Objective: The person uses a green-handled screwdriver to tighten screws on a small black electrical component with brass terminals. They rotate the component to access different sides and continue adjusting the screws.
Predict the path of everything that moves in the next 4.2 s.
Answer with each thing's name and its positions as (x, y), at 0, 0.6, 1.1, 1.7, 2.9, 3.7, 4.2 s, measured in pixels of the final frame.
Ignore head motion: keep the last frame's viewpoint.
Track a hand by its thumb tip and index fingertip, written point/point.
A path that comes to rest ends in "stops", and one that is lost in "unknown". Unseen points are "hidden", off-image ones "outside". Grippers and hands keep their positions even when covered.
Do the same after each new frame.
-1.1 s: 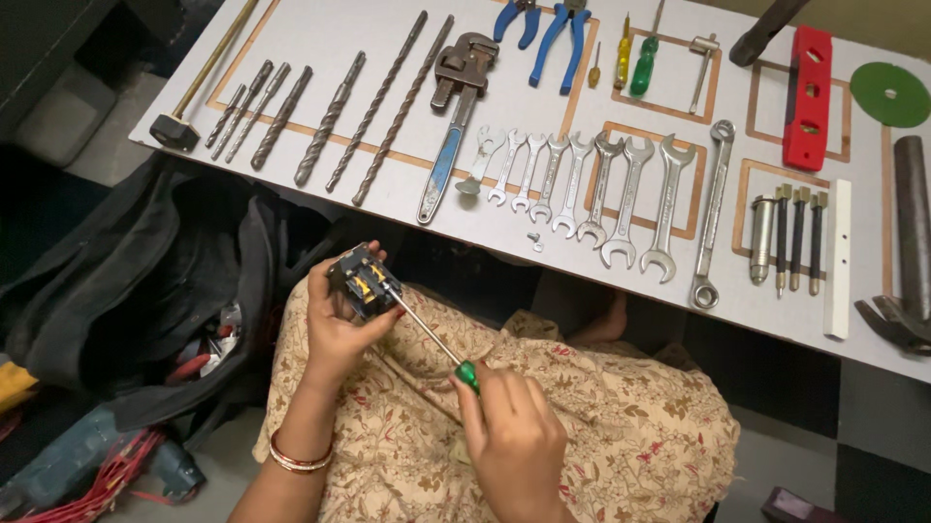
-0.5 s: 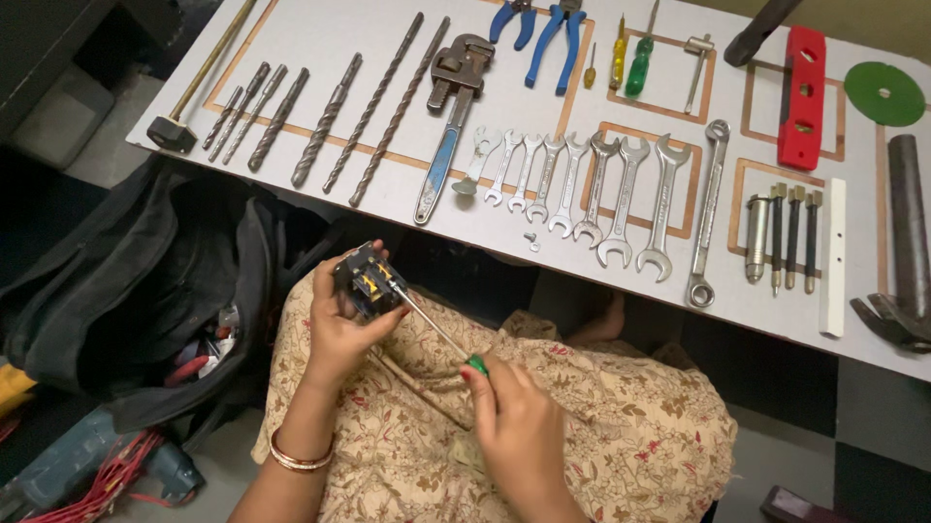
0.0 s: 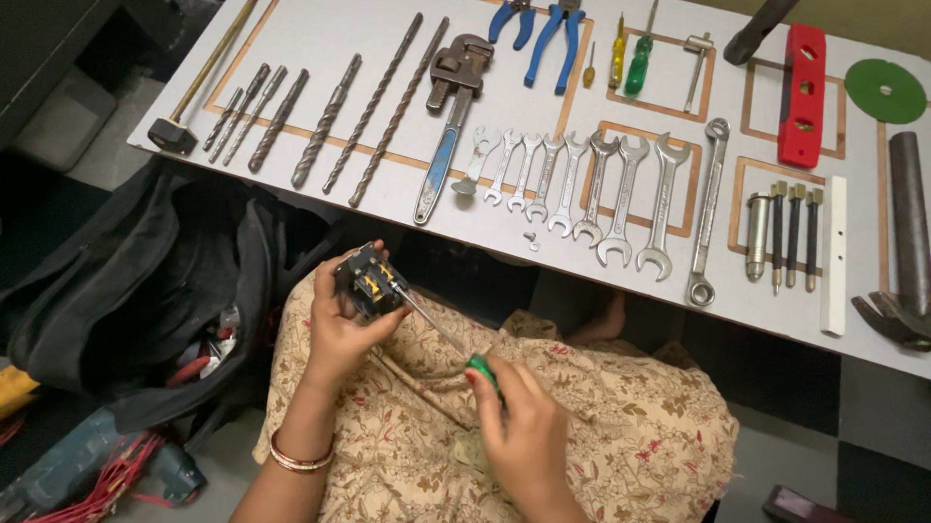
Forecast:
long green-handled screwdriver: (465, 353) (458, 358) (455, 359) (457, 361) (459, 361) (455, 369) (463, 369)
right hand: (477, 369)/(482, 361) (466, 381)/(468, 364) (469, 382)/(475, 371) (465, 392)/(487, 372) (477, 383)/(472, 374) (467, 404)/(485, 387) (470, 399)/(486, 381)

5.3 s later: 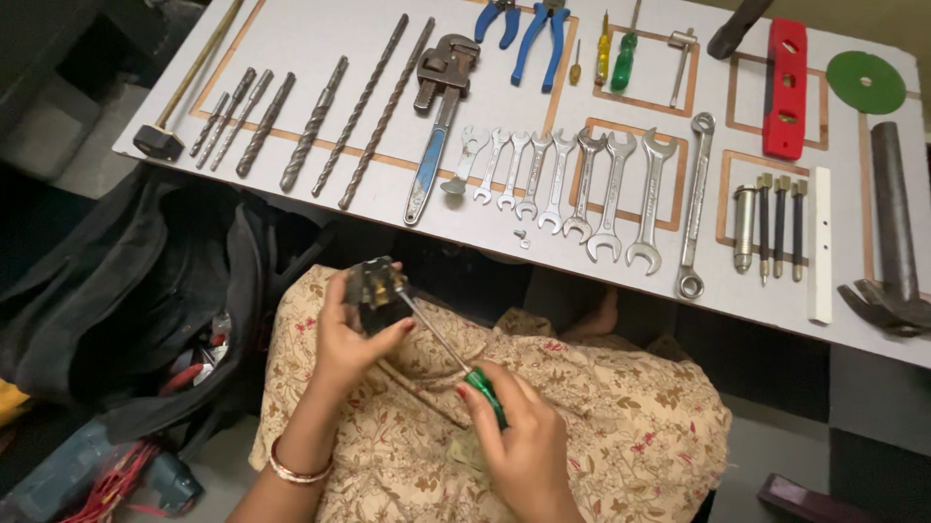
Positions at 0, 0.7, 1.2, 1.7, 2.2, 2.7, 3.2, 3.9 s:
black electrical component with brass terminals: (377, 295) (413, 321) (417, 320) (419, 320) (429, 378) (429, 386) stops
long green-handled screwdriver: (463, 365) (527, 243) (577, 227) (509, 292) (518, 294) (489, 313) (487, 327) (475, 317)
small silver screw: (519, 234) hidden hidden hidden (455, 301) (440, 315) (434, 323) (429, 328)
left hand: (411, 325)/(378, 271) (433, 353)/(417, 296) (435, 346)/(427, 298) (422, 322)/(427, 303) (419, 319)/(442, 331) (419, 331)/(440, 336) (422, 330)/(438, 341) (418, 336)/(433, 329)
right hand: (474, 393)/(477, 369) (525, 246)/(538, 227) (552, 230)/(559, 216) (518, 263)/(522, 252) (459, 314)/(464, 298) (448, 329)/(449, 312) (446, 326)/(449, 311) (444, 336)/(444, 317)

